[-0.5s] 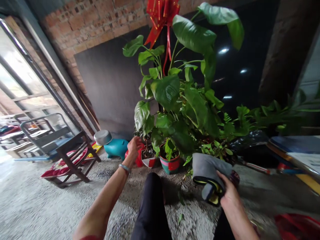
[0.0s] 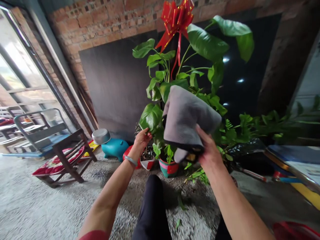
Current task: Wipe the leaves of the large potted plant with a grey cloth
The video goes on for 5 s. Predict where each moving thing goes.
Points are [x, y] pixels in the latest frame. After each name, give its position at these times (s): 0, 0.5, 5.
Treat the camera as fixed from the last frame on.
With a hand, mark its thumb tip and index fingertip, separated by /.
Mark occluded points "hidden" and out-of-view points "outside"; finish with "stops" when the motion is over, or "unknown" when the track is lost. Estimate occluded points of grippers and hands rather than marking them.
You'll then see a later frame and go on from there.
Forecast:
grey cloth: [187, 121] [158, 119] [184, 179]
right hand: [192, 127]/[191, 128] [166, 122]/[167, 119] [190, 176]/[191, 173]

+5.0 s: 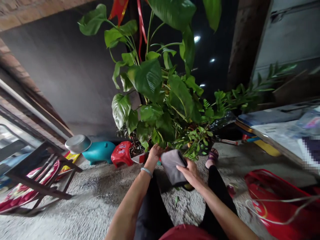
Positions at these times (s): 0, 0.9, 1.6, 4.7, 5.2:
grey cloth: [174, 167] [198, 158] [227, 149] [191, 172] [191, 187]
left hand: [160, 143]/[160, 144] [193, 161]/[191, 155] [190, 157]/[187, 151] [180, 157]/[184, 158] [173, 155]/[179, 158]
right hand: [179, 163]/[179, 159] [209, 160]/[209, 156] [231, 151]/[231, 149] [199, 174]/[196, 165] [196, 184]/[192, 175]

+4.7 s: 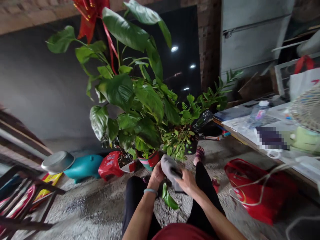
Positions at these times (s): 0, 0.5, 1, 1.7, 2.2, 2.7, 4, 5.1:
grey cloth: [171, 171] [172, 185] [172, 203] [173, 171] [185, 180] [222, 84] [180, 109] [192, 92]
left hand: [164, 159]/[167, 159] [157, 158]/[163, 160] [155, 165]/[159, 166] [155, 165]/[161, 169] [161, 167]/[162, 165] [162, 120]/[156, 107] [158, 136]/[152, 123] [182, 124]/[179, 116]
right hand: [178, 172]/[175, 164] [176, 182]/[173, 174] [181, 191]/[174, 181] [174, 176]/[175, 166] [189, 180]/[189, 176] [213, 111]/[217, 98] [181, 108]/[185, 106] [192, 101]/[197, 97]

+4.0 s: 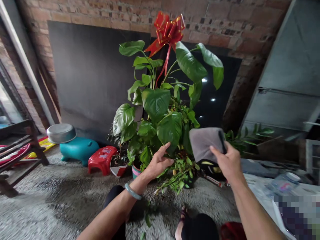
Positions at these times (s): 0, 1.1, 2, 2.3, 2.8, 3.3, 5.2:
grey cloth: [207, 145] [224, 133] [230, 151] [200, 158] [196, 170] [198, 172] [211, 96]
left hand: [176, 162]/[171, 143] [201, 159]/[197, 148] [201, 164]/[199, 150] [179, 158]/[177, 151] [169, 154]/[166, 151] [168, 155]/[164, 151] [154, 113]/[155, 113]
right hand: [210, 145]/[213, 143] [221, 142]/[225, 139] [229, 150]/[232, 150] [207, 154]/[208, 151] [203, 163]/[203, 159] [203, 166]/[203, 162] [201, 119]/[204, 108]

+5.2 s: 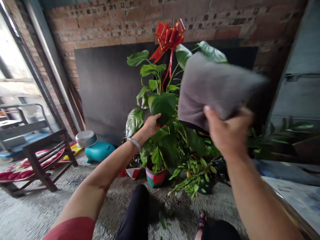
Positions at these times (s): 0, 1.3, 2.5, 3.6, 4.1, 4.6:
grey cloth: [215, 92] [246, 115] [234, 119] [196, 177] [177, 162] [184, 158]
left hand: [162, 114]/[163, 115] [190, 130]/[189, 126] [181, 134]/[178, 139] [159, 143]/[157, 142] [167, 139]/[163, 142] unknown
right hand: [207, 116]/[210, 105] [242, 124]/[249, 119] [224, 123]/[226, 124] [198, 173]/[198, 172] [179, 159]/[179, 158] [185, 152]/[185, 152]

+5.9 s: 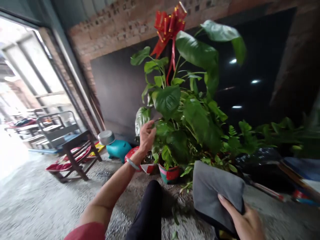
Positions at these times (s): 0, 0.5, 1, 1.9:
grey cloth: [218, 197] [181, 143] [153, 136] [157, 151]
left hand: [155, 127]/[153, 121] [139, 122]/[141, 124] [147, 132]/[145, 132] [147, 134]/[146, 134]
right hand: [218, 193]/[218, 194] [178, 146]/[184, 148] [157, 130]/[155, 127] [161, 144]/[159, 141]

